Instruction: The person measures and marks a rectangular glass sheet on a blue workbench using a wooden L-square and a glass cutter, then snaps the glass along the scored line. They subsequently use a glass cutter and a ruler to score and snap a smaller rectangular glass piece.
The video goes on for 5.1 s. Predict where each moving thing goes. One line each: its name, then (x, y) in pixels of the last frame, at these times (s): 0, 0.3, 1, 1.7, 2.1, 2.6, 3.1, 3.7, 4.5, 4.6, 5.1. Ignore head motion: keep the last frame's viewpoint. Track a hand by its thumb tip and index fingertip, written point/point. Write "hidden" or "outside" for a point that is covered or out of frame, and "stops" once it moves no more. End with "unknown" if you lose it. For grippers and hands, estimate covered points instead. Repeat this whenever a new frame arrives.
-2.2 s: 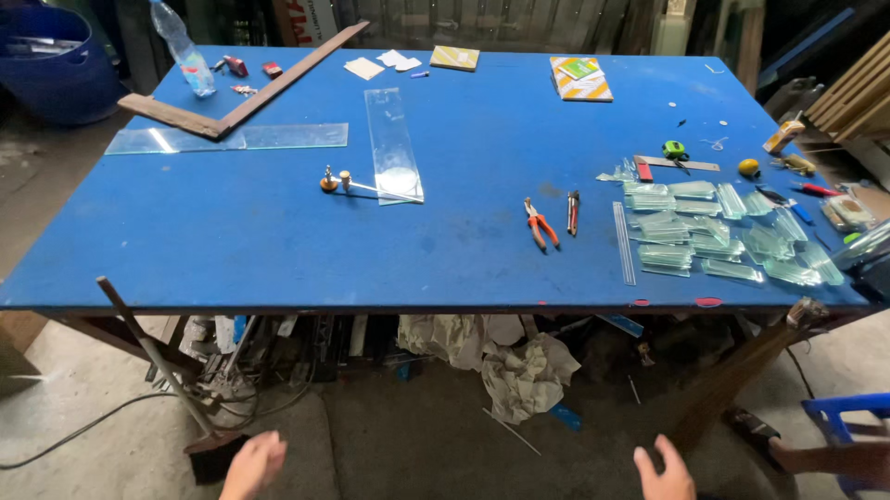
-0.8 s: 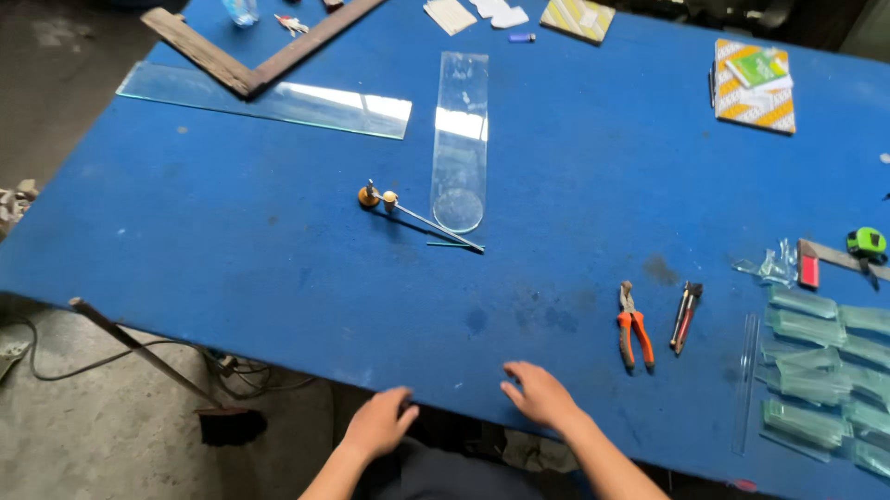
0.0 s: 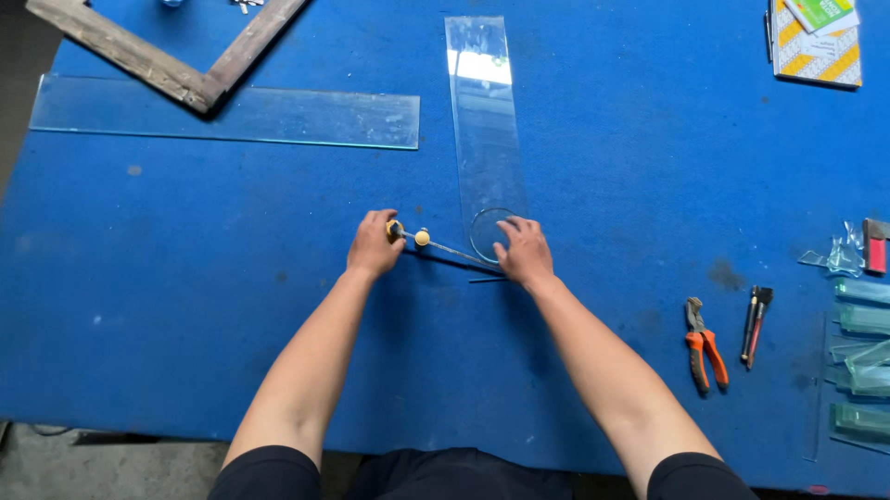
circle glass cutter with brass base and wooden knob: (437, 246) (435, 257) (433, 260) (411, 313) (518, 349) (648, 329) (670, 320) stops
round glass disc: (494, 233) (496, 238) (517, 234) (550, 237) (550, 237) (550, 237) (550, 237) (548, 235) (569, 223) stops
left hand: (401, 242)/(394, 213) (398, 242)/(398, 224) (388, 243)/(386, 234) (357, 296)/(353, 287) (485, 314)/(486, 304) (605, 293)/(619, 265) (451, 276)/(432, 259) (406, 290)/(370, 251) (500, 265)/(457, 240) (505, 262)/(458, 240) (492, 256)/(446, 246)
right hand: (497, 245)/(499, 224) (481, 257)/(472, 240) (495, 247)/(491, 225) (443, 336)/(443, 306) (535, 370)/(532, 362) (656, 358)/(655, 352) (593, 305)/(601, 287) (568, 225)/(583, 207) (522, 260)/(538, 244) (507, 267)/(533, 250) (516, 254)/(534, 250)

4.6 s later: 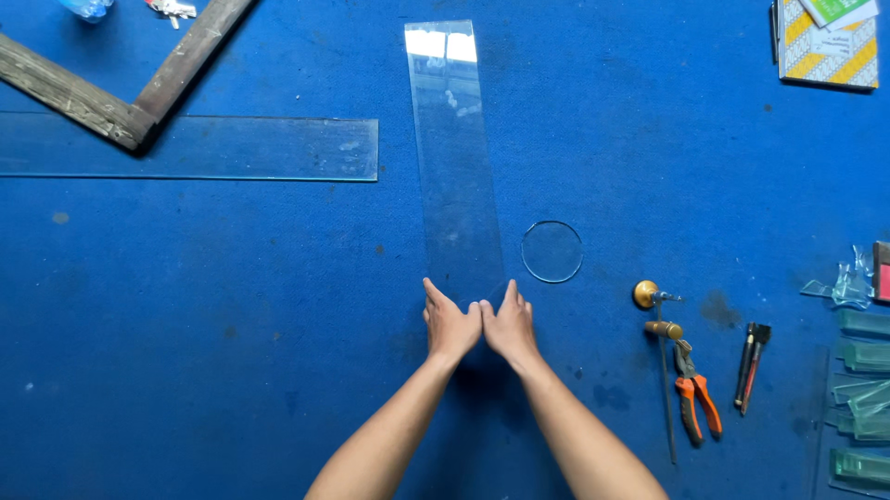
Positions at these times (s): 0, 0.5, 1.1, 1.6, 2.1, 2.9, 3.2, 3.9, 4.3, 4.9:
long rectangular glass sheet: (455, 174) (454, 176) (504, 224) (548, 339) (473, 423) (429, 409) (424, 399) stops
left hand: (474, 306)/(425, 279) (463, 296)/(415, 281) (500, 314)/(493, 315) (455, 300)/(457, 307) (367, 395)/(364, 397) (305, 432)/(276, 452) (412, 435)/(398, 409) (535, 434)/(515, 378) (522, 447)/(522, 413) (543, 449)/(539, 426)
right hand: (482, 303)/(512, 281) (494, 285)/(517, 277) (625, 406)/(562, 347) (644, 474)/(644, 428) outside/(652, 475) (581, 403)/(589, 393) (622, 433)/(646, 411) (537, 421)/(555, 385) (593, 433)/(598, 405) (791, 441)/(802, 436)

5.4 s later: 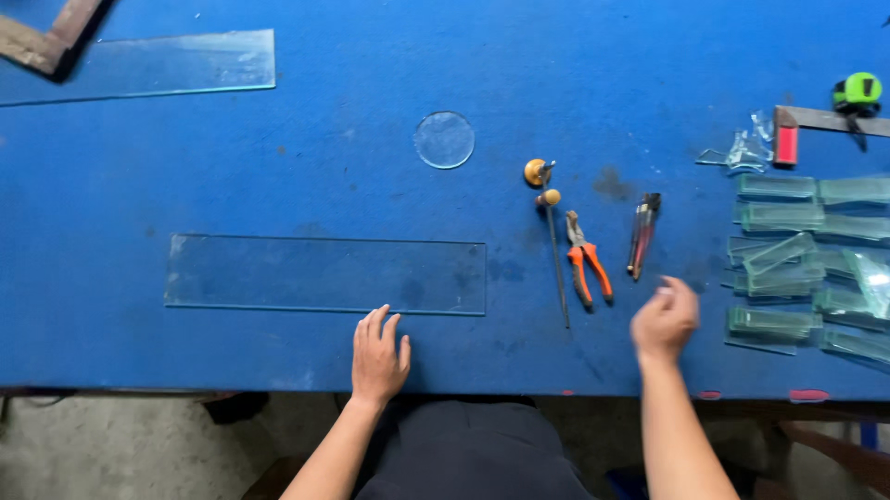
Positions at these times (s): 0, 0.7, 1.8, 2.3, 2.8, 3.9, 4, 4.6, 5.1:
clear narrow ruler: (642, 271) (483, 309) (487, 308) (486, 309) (492, 299) (486, 321) stops
left hand: (403, 337)/(398, 317) (412, 348)/(415, 314) (412, 352)/(415, 314) (412, 352)/(414, 316) (413, 335)/(413, 299) (483, 309)/(480, 265) (482, 309)/(480, 265) (480, 301)/(481, 265) (478, 314)/(484, 268)
right hand: (672, 293)/(663, 279) (499, 318)/(494, 300) (498, 316)/(496, 300) (498, 317)/(496, 301) (501, 308)/(507, 292) (471, 339)/(488, 321) (471, 339)/(487, 321) (486, 337)/(491, 321) (477, 337)/(481, 319)

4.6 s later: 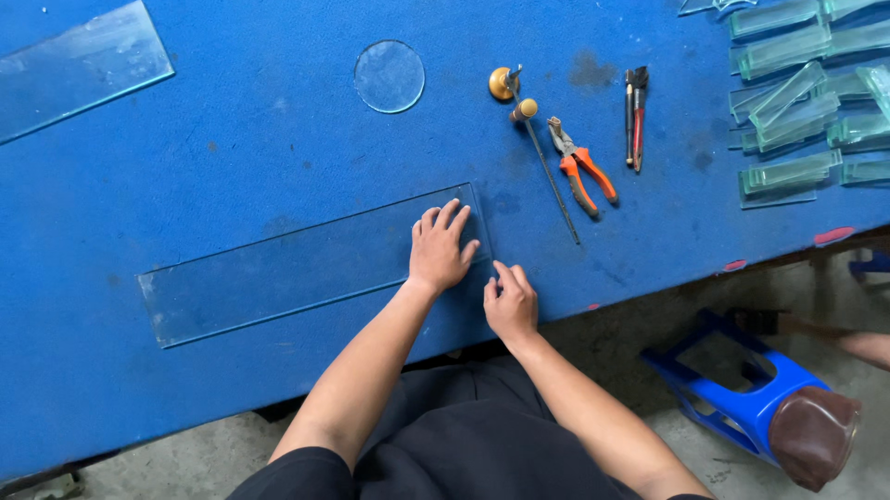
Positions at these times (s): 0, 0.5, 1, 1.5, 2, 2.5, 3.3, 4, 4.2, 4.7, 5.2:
clear narrow ruler: (489, 264) (486, 262) (486, 262) (499, 281) (478, 273) (481, 264) stops
left hand: (476, 246)/(466, 208) (478, 260)/(470, 211) (477, 261)/(473, 211) (456, 214)/(457, 227) (471, 224)/(467, 219) (475, 229)/(460, 188) stops
right hand: (493, 280)/(494, 263) (484, 283)/(483, 264) (480, 288)/(487, 264) (481, 266)/(484, 261) (483, 293)/(498, 261) stops

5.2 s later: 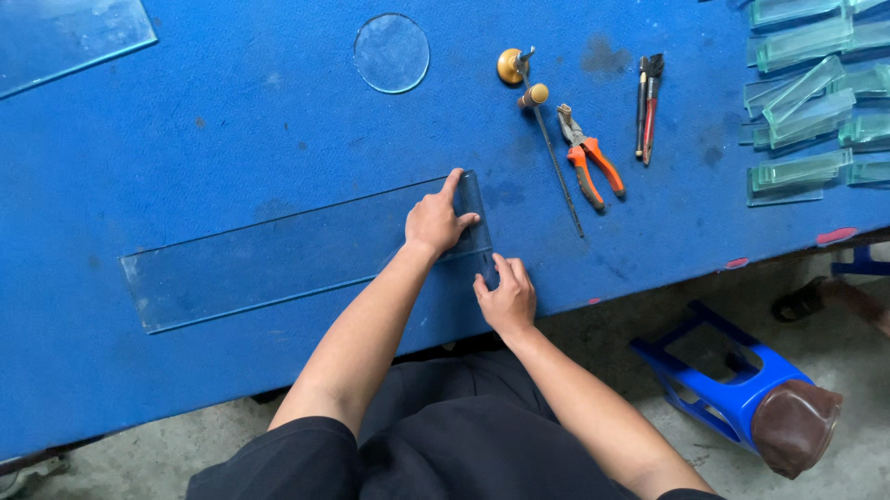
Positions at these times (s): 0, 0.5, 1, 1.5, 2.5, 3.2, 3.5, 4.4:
left hand: (476, 218)/(459, 171) (477, 217)/(460, 170) (477, 217)/(459, 171) (452, 218)/(426, 183) (438, 289)/(409, 274) (435, 281)/(411, 273) stops
right hand: (480, 278)/(494, 255) (481, 277)/(495, 248) (482, 278)/(493, 248) (488, 277)/(492, 249) (513, 262)/(497, 246) stops

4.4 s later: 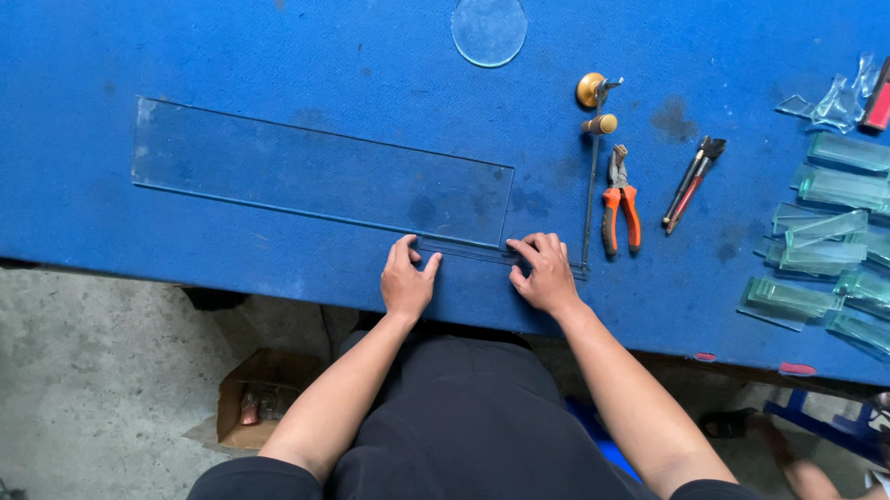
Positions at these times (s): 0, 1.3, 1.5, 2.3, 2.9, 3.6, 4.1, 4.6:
clear narrow ruler: (501, 257) (532, 244) stops
large wooden L-square: hidden outside outside outside outside (474, 264) (492, 229) (500, 205)
left hand: (438, 257)/(415, 238) (62, 3)/outside (68, 10)/outside outside (141, 108)/(89, 82) (361, 310)/(393, 288) (430, 327)/(440, 284) (454, 320)/(452, 268)

